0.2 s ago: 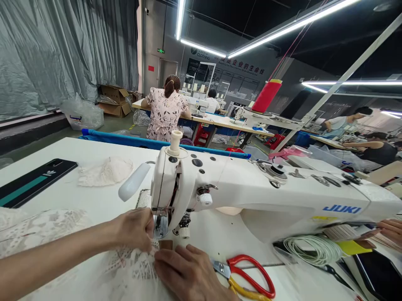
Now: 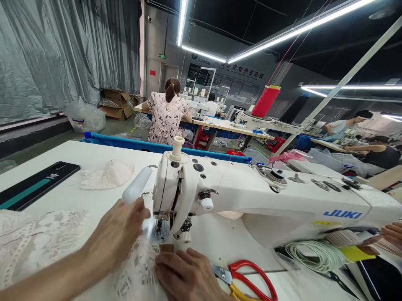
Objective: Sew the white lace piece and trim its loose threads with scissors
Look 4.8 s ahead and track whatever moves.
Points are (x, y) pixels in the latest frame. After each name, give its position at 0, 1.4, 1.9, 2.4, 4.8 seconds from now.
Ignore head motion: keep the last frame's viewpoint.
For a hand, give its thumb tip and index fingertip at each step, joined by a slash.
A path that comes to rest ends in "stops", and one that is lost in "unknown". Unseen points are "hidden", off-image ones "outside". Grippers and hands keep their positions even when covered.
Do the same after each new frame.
white lace piece: (139, 272) (147, 264) (147, 260) (148, 251) hidden
white lace piece: (49, 238) (49, 238) (49, 238) (49, 238) (7, 292)
left hand: (134, 227)/(147, 226) (146, 242)/(159, 234) (143, 238)/(160, 233) unknown
right hand: (161, 270)/(157, 271) (161, 259)/(157, 248) (161, 257)/(158, 247) (164, 254)/(157, 250) unknown

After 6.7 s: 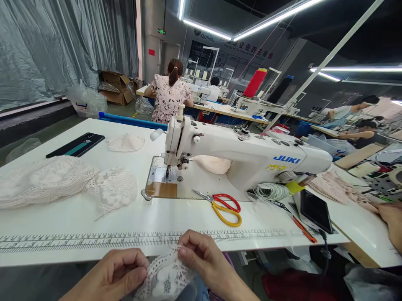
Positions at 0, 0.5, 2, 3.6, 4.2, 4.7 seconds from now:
white lace piece: (165, 278) outside outside (184, 263) (174, 196) (170, 189)
scissors with red and yellow handles: (220, 206) (220, 206) (220, 206) (221, 196) (224, 198) (224, 198)
left hand: (151, 262)/(145, 284) (147, 299)/outside (157, 291)/outside (190, 266)/(166, 267) (175, 187)/(167, 191) (160, 184)/(169, 189)
right hand: (177, 247)/(181, 256) (166, 278)/(171, 291) outside (214, 209)/(212, 198) (184, 180)/(179, 181) (167, 197)/(171, 188)

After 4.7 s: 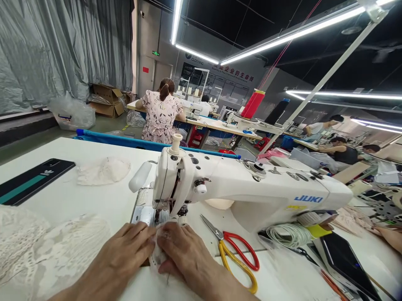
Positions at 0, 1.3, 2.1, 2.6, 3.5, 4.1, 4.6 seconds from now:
white lace piece: (157, 249) (157, 233) (158, 232) (158, 228) (155, 238) (156, 239) (160, 233)
left hand: (142, 243)/(157, 248) (148, 233)/(159, 232) (141, 229)/(149, 239) (143, 233)/(153, 236) (150, 240)/(156, 242) (147, 233)/(161, 229) (152, 232)/(162, 228)
right hand: (153, 267)/(158, 245) (165, 240)/(162, 251) (151, 256)/(160, 234) (165, 237)/(158, 234) (164, 240)/(158, 239) (151, 258)/(158, 242) (153, 266)/(161, 228)

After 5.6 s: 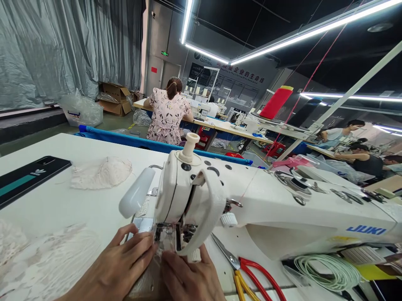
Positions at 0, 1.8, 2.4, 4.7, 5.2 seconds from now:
white lace piece: (53, 261) (53, 261) (53, 261) outside hidden

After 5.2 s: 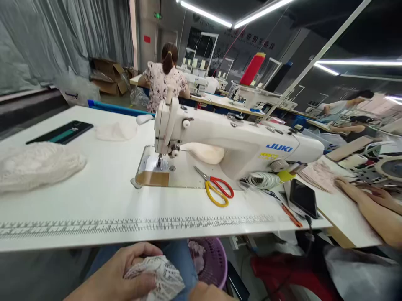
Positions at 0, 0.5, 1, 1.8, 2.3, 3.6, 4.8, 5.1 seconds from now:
white lace piece: (158, 278) (159, 295) (159, 300) (146, 299) outside outside outside outside
left hand: (156, 280)/(162, 257) (176, 275)/(170, 277) (165, 278)/(150, 284) (141, 295)/(144, 296) outside outside outside outside

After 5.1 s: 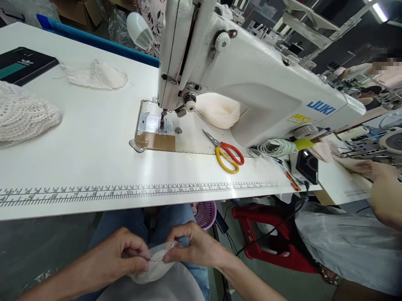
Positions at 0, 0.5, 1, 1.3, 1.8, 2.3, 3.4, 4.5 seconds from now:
white lace piece: (154, 262) (151, 266) (150, 269) (148, 270) (149, 269) (146, 266) (146, 270) (141, 269)
left hand: (151, 265)/(145, 276) (134, 277)/(136, 281) (138, 275)/(139, 282) (134, 277)/(141, 285) (139, 278)/(144, 289) (144, 274)/(136, 286) (148, 270)/(135, 278) (136, 278)/(133, 283)
right hand: (159, 271)/(163, 259) (161, 266)/(165, 256) (161, 261)/(167, 257) (158, 268)/(164, 262) (152, 279)/(156, 265) (148, 281)/(152, 263) (148, 275)/(153, 265) (142, 276)/(149, 267)

